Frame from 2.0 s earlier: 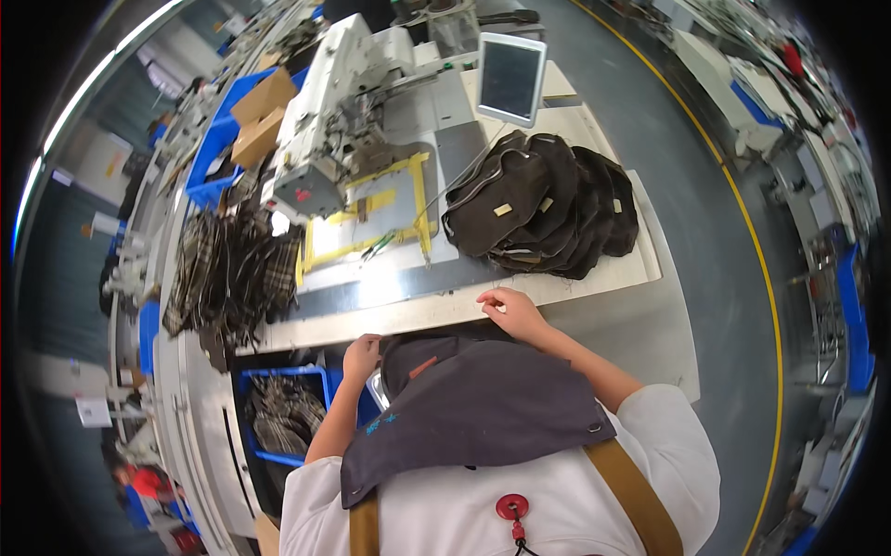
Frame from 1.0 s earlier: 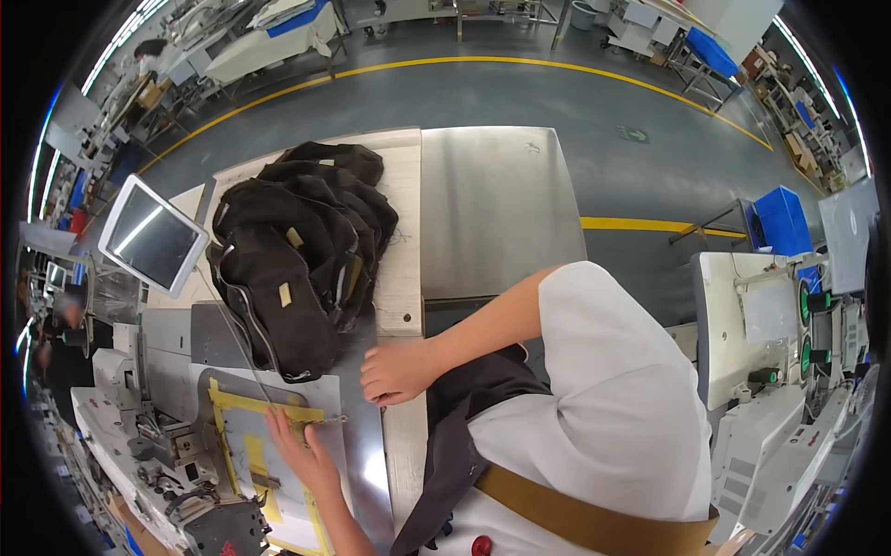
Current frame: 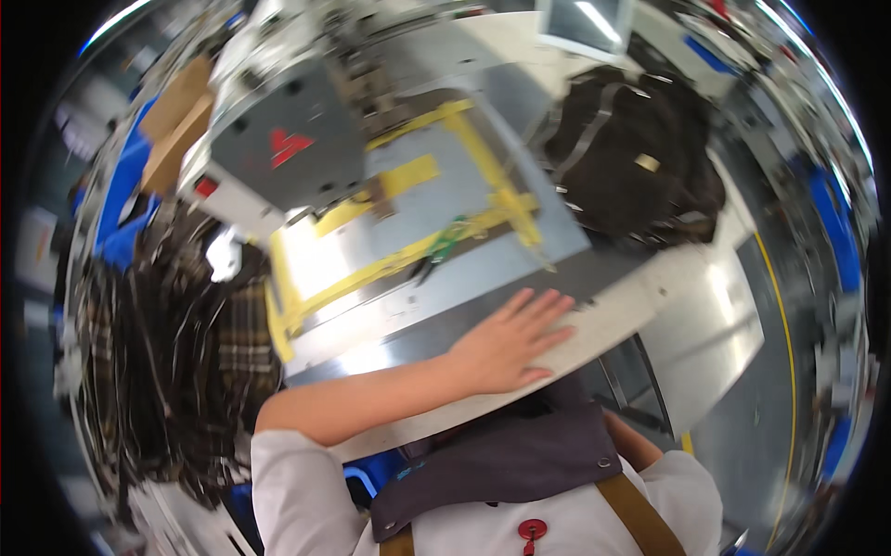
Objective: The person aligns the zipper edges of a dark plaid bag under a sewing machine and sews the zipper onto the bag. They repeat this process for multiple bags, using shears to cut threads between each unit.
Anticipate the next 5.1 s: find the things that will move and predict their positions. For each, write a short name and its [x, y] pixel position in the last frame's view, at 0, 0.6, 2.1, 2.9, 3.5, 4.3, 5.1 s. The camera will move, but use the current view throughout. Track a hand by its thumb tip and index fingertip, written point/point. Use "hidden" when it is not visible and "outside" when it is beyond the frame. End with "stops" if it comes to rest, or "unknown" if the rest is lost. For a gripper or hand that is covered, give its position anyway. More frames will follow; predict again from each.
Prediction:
stack of dark zippered bags: [633, 156] [633, 156] [683, 214] [684, 317] [693, 322] [726, 313] [726, 313]
green thread snips: [440, 250] [440, 250] [440, 250] [465, 237] [478, 239] [518, 222] [649, 184]
left hand: [548, 375]/[573, 326] [553, 376]/[573, 329] [689, 279]/[704, 250] [463, 240]/[460, 203] [470, 238]/[474, 227] [527, 173]/[532, 164] [191, 353]/[166, 325]
right hand: [582, 397]/[581, 406] [578, 381]/[578, 389] [706, 242]/[702, 221] [734, 322]/[746, 326] [685, 292]/[681, 285] [627, 265]/[634, 223] [573, 194]/[566, 170]

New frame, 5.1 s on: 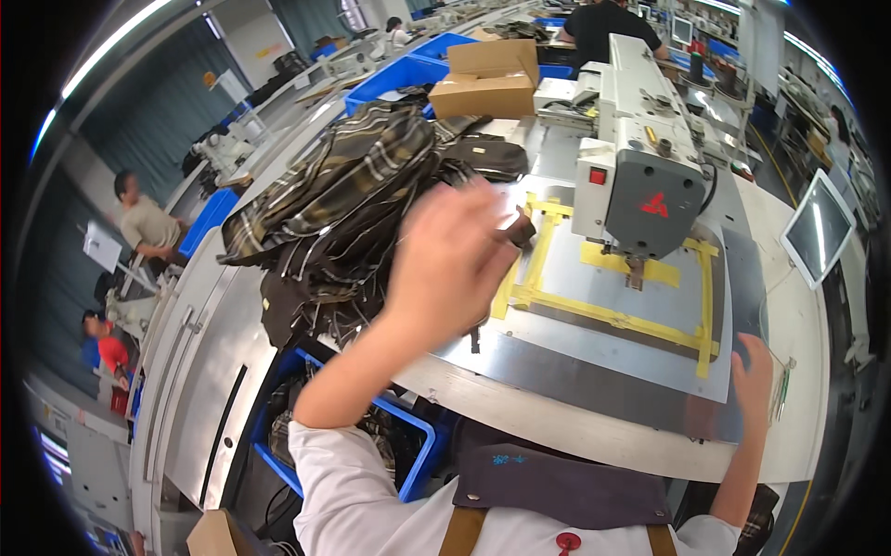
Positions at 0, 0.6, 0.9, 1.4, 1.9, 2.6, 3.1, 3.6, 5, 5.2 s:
dark plaid zippered bag: [334, 178] [334, 178] [334, 178] [334, 178] [332, 173] [614, 355] [629, 342] [655, 349] [619, 375] [599, 376]
left hand: [493, 246]/[512, 214] [499, 404]/[480, 394] outside [305, 239]/[294, 181] [241, 164]/[242, 166] [529, 361]/[528, 348] [596, 323]/[597, 313] [650, 410]/[681, 366] [603, 315]/[597, 300] [607, 304]/[608, 296]
right hand: [738, 359]/[745, 340] [613, 543]/[579, 544] outside [640, 555]/outside [614, 382]/[609, 375] [661, 333]/[642, 305] [668, 330]/[668, 301] [655, 332]/[652, 305] [639, 313]/[633, 320] [633, 307]/[630, 307]

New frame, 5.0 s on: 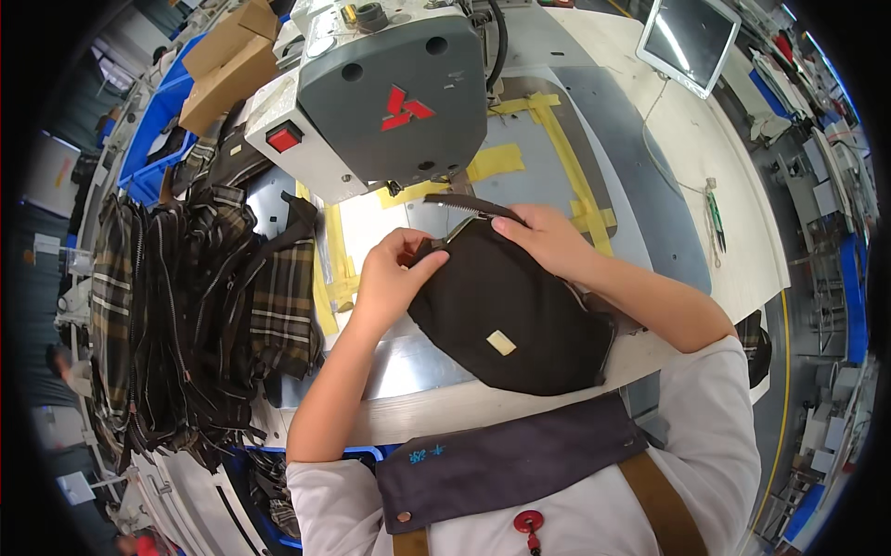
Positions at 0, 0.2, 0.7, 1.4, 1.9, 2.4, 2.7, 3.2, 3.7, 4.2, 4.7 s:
dark plaid zippered bag: [507, 309] [483, 323] [455, 324] stops
left hand: [448, 256]/[433, 240] [446, 241]/[443, 229] [447, 236]/[444, 225] [455, 246]/[454, 235] [459, 242]/[455, 237] [455, 244]/[448, 235] [450, 243]/[444, 237] [444, 241]/[442, 228] [450, 244]/[449, 236] stops
right hand: [490, 230]/[491, 235] [478, 230]/[477, 226] [470, 231]/[479, 230] [467, 235]/[473, 234] [470, 222]/[473, 220] [472, 234]/[473, 230] [469, 236]/[472, 227] [475, 235]/[476, 229] [471, 246]/[472, 240] [467, 224]/[469, 230] [470, 230]/[475, 227]

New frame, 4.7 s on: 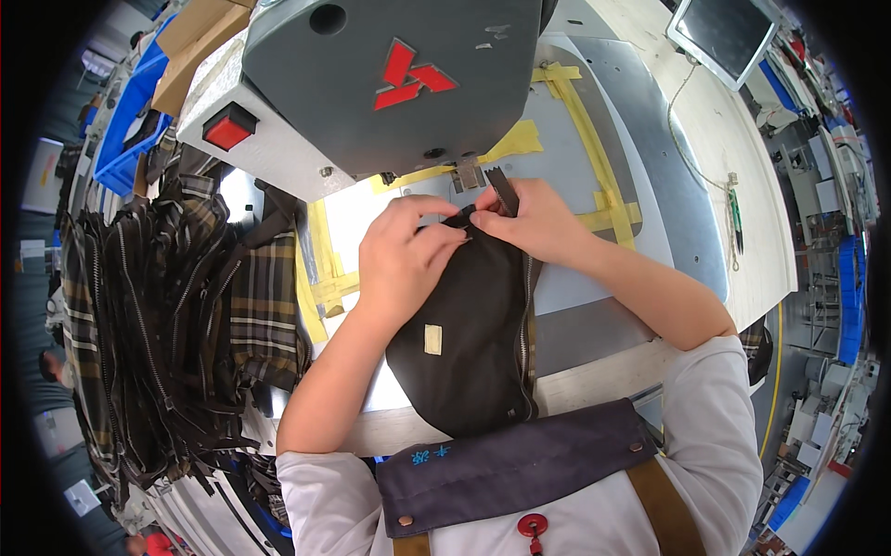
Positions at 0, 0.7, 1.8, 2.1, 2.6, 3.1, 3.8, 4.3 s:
right hand: [475, 221]/[479, 215] [483, 209]/[472, 199] [470, 225]/[474, 227] [475, 231]/[470, 227] [478, 229]/[479, 226] [475, 233]/[474, 230] [472, 230]/[475, 228] [481, 226]/[484, 225]

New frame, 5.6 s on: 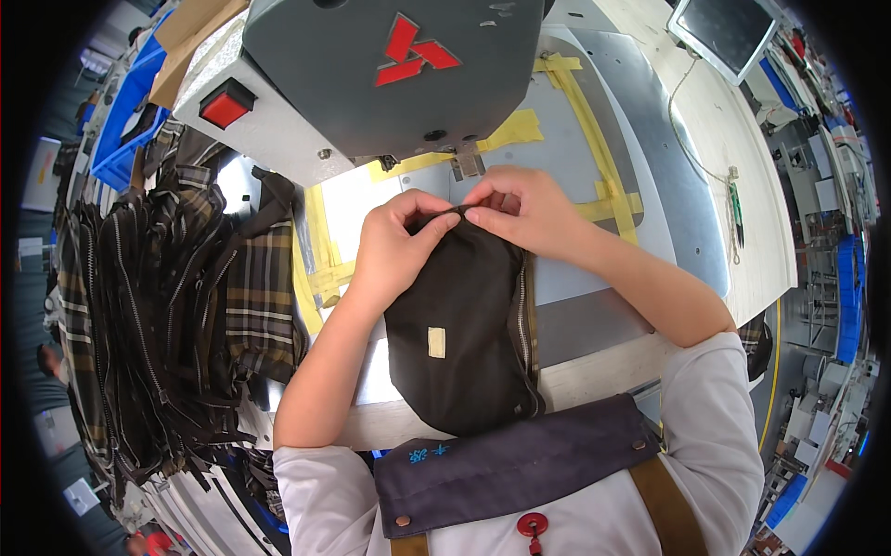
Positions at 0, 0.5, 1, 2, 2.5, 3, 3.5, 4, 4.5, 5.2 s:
dark plaid zippered bag: [464, 327] [463, 327] [479, 305] [483, 297] [487, 283] [485, 282] [483, 284] stops
left hand: [450, 219]/[444, 213] [451, 220]/[445, 214] [448, 195]/[438, 192] [456, 187]/[436, 185] [455, 171]/[440, 168] [455, 168]/[444, 156] [453, 165]/[438, 156] [453, 205]/[447, 176] [460, 214]/[459, 179] [456, 218]/[455, 181]
right hand: [472, 216]/[475, 210] [474, 223]/[482, 213] [483, 188]/[487, 186] [484, 177]/[488, 167] [490, 170]/[481, 169] [488, 174]/[471, 172] [485, 182]/[464, 174] [487, 183]/[465, 174] [487, 165]/[487, 156] [488, 167]/[483, 161]

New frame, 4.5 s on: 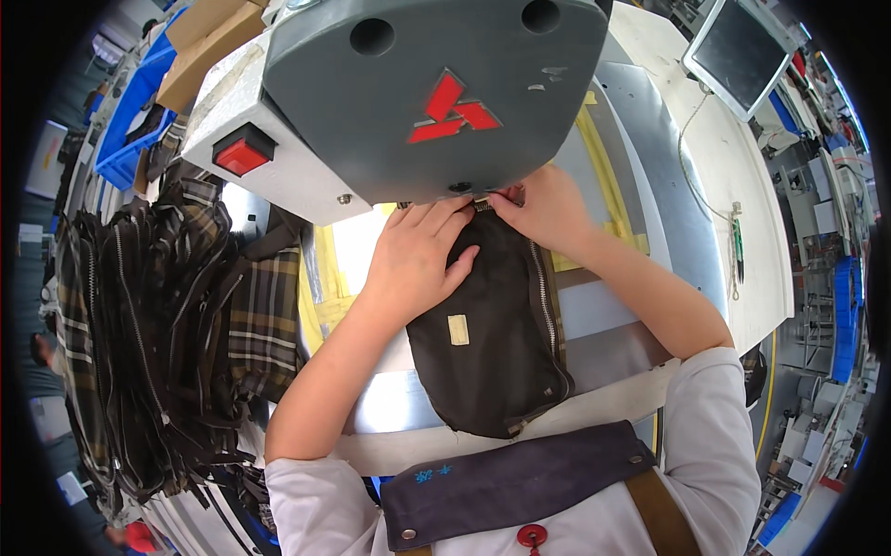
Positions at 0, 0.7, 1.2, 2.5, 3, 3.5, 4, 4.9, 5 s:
left hand: [468, 249]/[469, 214] [465, 253]/[465, 216] [461, 250]/[466, 212] [459, 254]/[461, 214] [459, 251]/[460, 212] [456, 234]/[453, 201] [456, 238]/[456, 202] [462, 247]/[460, 214] [463, 248]/[460, 215]
right hand: [498, 200]/[498, 191] [498, 202]/[494, 196] [501, 208]/[487, 195] [506, 227]/[487, 203] [507, 224]/[487, 204] [507, 210]/[486, 195] [506, 211]/[488, 195] [511, 222]/[490, 203] [511, 223]/[490, 204]

